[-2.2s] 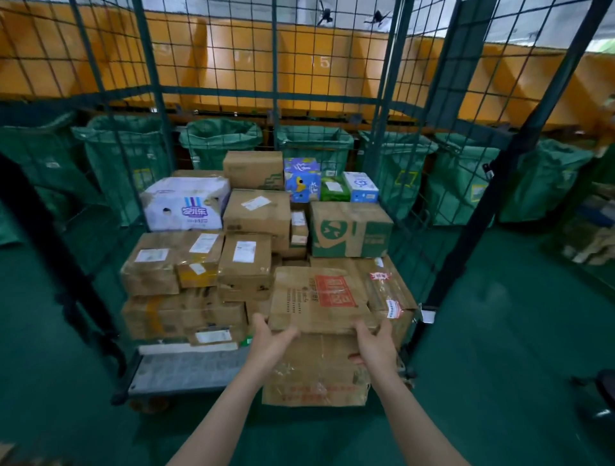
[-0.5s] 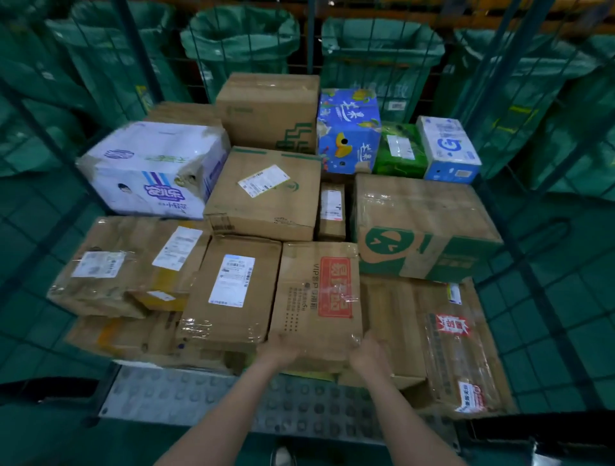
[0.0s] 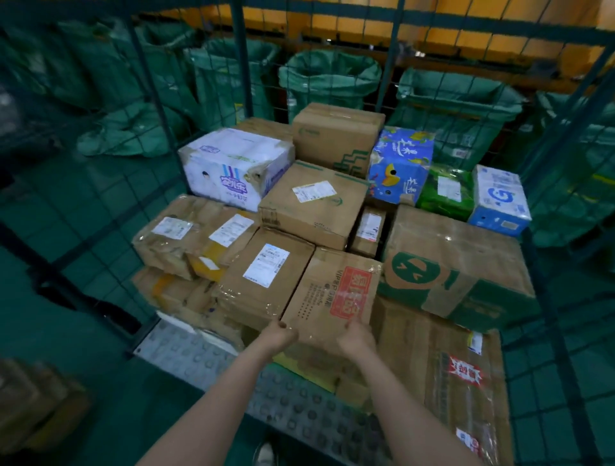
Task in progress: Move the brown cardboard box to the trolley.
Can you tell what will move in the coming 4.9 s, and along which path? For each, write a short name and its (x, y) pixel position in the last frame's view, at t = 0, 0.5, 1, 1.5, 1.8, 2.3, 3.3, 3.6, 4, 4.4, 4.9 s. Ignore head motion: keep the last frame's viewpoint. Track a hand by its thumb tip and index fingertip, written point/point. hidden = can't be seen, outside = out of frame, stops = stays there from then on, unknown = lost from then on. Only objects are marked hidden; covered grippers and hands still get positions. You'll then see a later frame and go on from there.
left hand: (295, 334)/(285, 327) (203, 418)/(206, 417) outside unknown
right hand: (339, 335)/(345, 320) (246, 389)/(249, 377) outside outside outside outside outside outside outside outside outside

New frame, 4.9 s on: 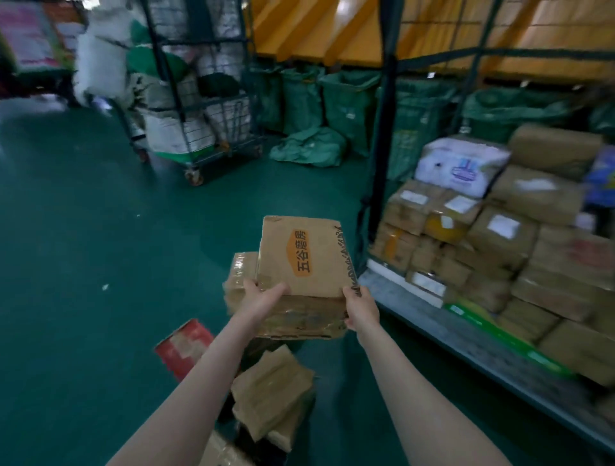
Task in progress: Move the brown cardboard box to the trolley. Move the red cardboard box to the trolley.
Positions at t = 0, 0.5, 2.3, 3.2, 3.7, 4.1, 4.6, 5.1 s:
brown cardboard box with orange logo: (303, 272) (499, 283) outside stops
left hand: (288, 286)/(259, 279) (509, 277)/(468, 269) outside outside/(605, 251) (502, 261)/(481, 258) (424, 292)/(406, 293) (342, 312)/(331, 317) (283, 319)/(273, 326)
right hand: (347, 285)/(348, 286) (569, 311)/(561, 314) outside outside (519, 261)/(519, 263) (443, 284)/(440, 290) (357, 289)/(354, 296) (300, 297)/(301, 303)

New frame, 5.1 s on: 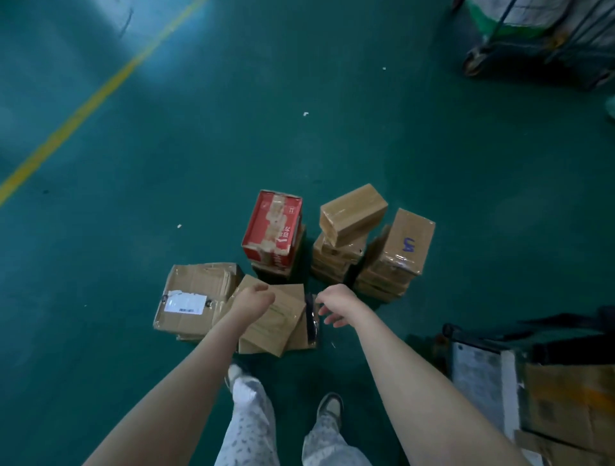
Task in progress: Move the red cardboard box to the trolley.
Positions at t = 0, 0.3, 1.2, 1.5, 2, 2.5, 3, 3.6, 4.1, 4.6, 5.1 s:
red taped cardboard box: (273, 228) (273, 228) (271, 221) (261, 210) (253, 180) (313, 249) (444, 457) outside hidden hidden hidden
left hand: (271, 295)/(269, 286) (233, 257)/(234, 253) (252, 236)/(246, 236) (238, 212)/(233, 211) (214, 179)/(212, 177) (255, 240)/(257, 241) (386, 394)/(381, 402) outside outside unknown
right hand: (319, 297)/(317, 302) (286, 256)/(283, 264) (281, 239)/(287, 238) (279, 222)/(280, 219) (275, 201)/(277, 195) (340, 294)/(348, 283) outside outside unknown

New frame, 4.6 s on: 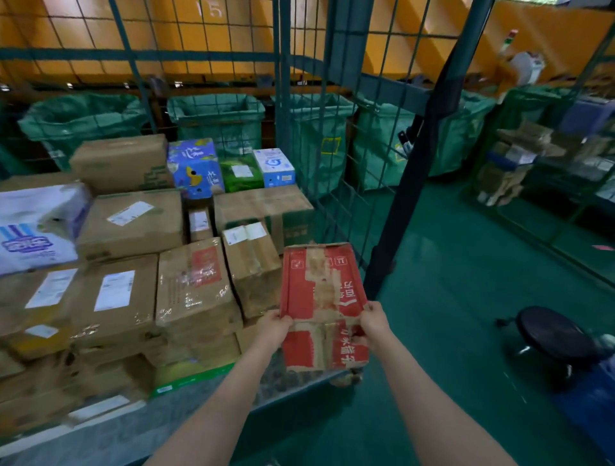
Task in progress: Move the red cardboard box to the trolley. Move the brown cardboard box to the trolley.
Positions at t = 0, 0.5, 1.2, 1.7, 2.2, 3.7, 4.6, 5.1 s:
red taped cardboard box: (323, 304) (315, 266) (305, 259) stops
left hand: (289, 319)/(289, 315) (293, 270)/(293, 273) (313, 261)/(306, 268) (306, 260)/(303, 268) (289, 244)/(287, 253) outside unknown
right hand: (355, 309)/(356, 306) (339, 268)/(341, 265) (334, 257)/(333, 256) (325, 261)/(336, 264) (312, 242)/(313, 243) outside unknown

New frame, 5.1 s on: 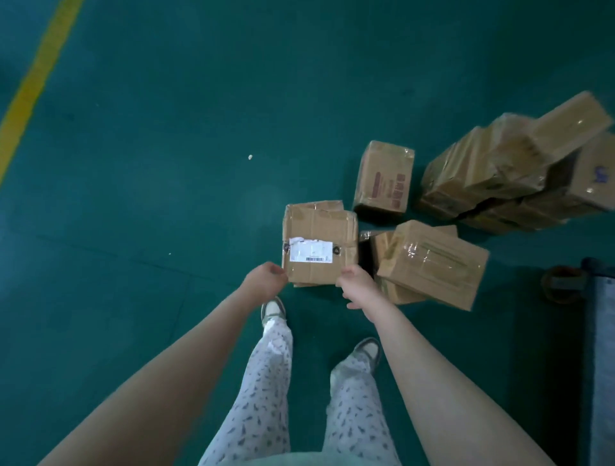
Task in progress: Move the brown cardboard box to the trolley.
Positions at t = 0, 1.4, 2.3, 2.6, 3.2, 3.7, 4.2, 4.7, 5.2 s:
brown TARANIS cardboard box with white label: (320, 247) (329, 206) outside outside outside outside hidden hidden outside
left hand: (282, 275)/(281, 271) (298, 211)/(292, 210) outside outside unknown
right hand: (340, 281)/(339, 269) (361, 230)/(366, 232) outside outside unknown

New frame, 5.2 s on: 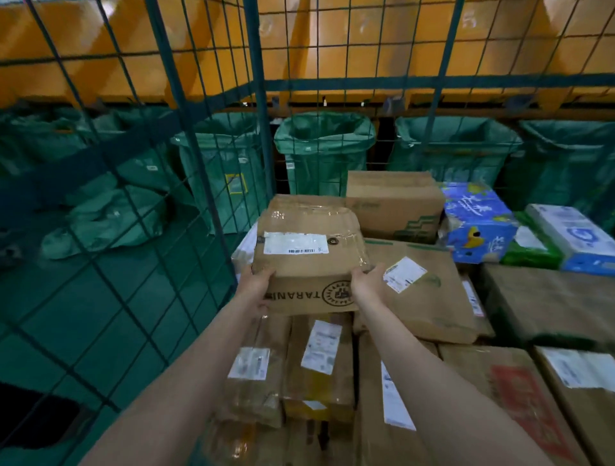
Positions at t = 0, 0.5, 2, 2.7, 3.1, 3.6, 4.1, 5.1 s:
brown TARANIS cardboard box with white label: (307, 257) (299, 216) (298, 186) (302, 193) (302, 193) (302, 193) (302, 193) hidden
left hand: (274, 266)/(267, 263) (267, 213)/(258, 218) (291, 182)/(292, 182) (307, 266)/(301, 258) (286, 332)/(284, 318) (255, 463)/(258, 443) outside unknown
right hand: (360, 269)/(368, 269) (329, 218)/(341, 221) (323, 207)/(327, 202) (359, 269)/(355, 267) (360, 331)/(352, 320) (339, 445)/(328, 443) outside unknown

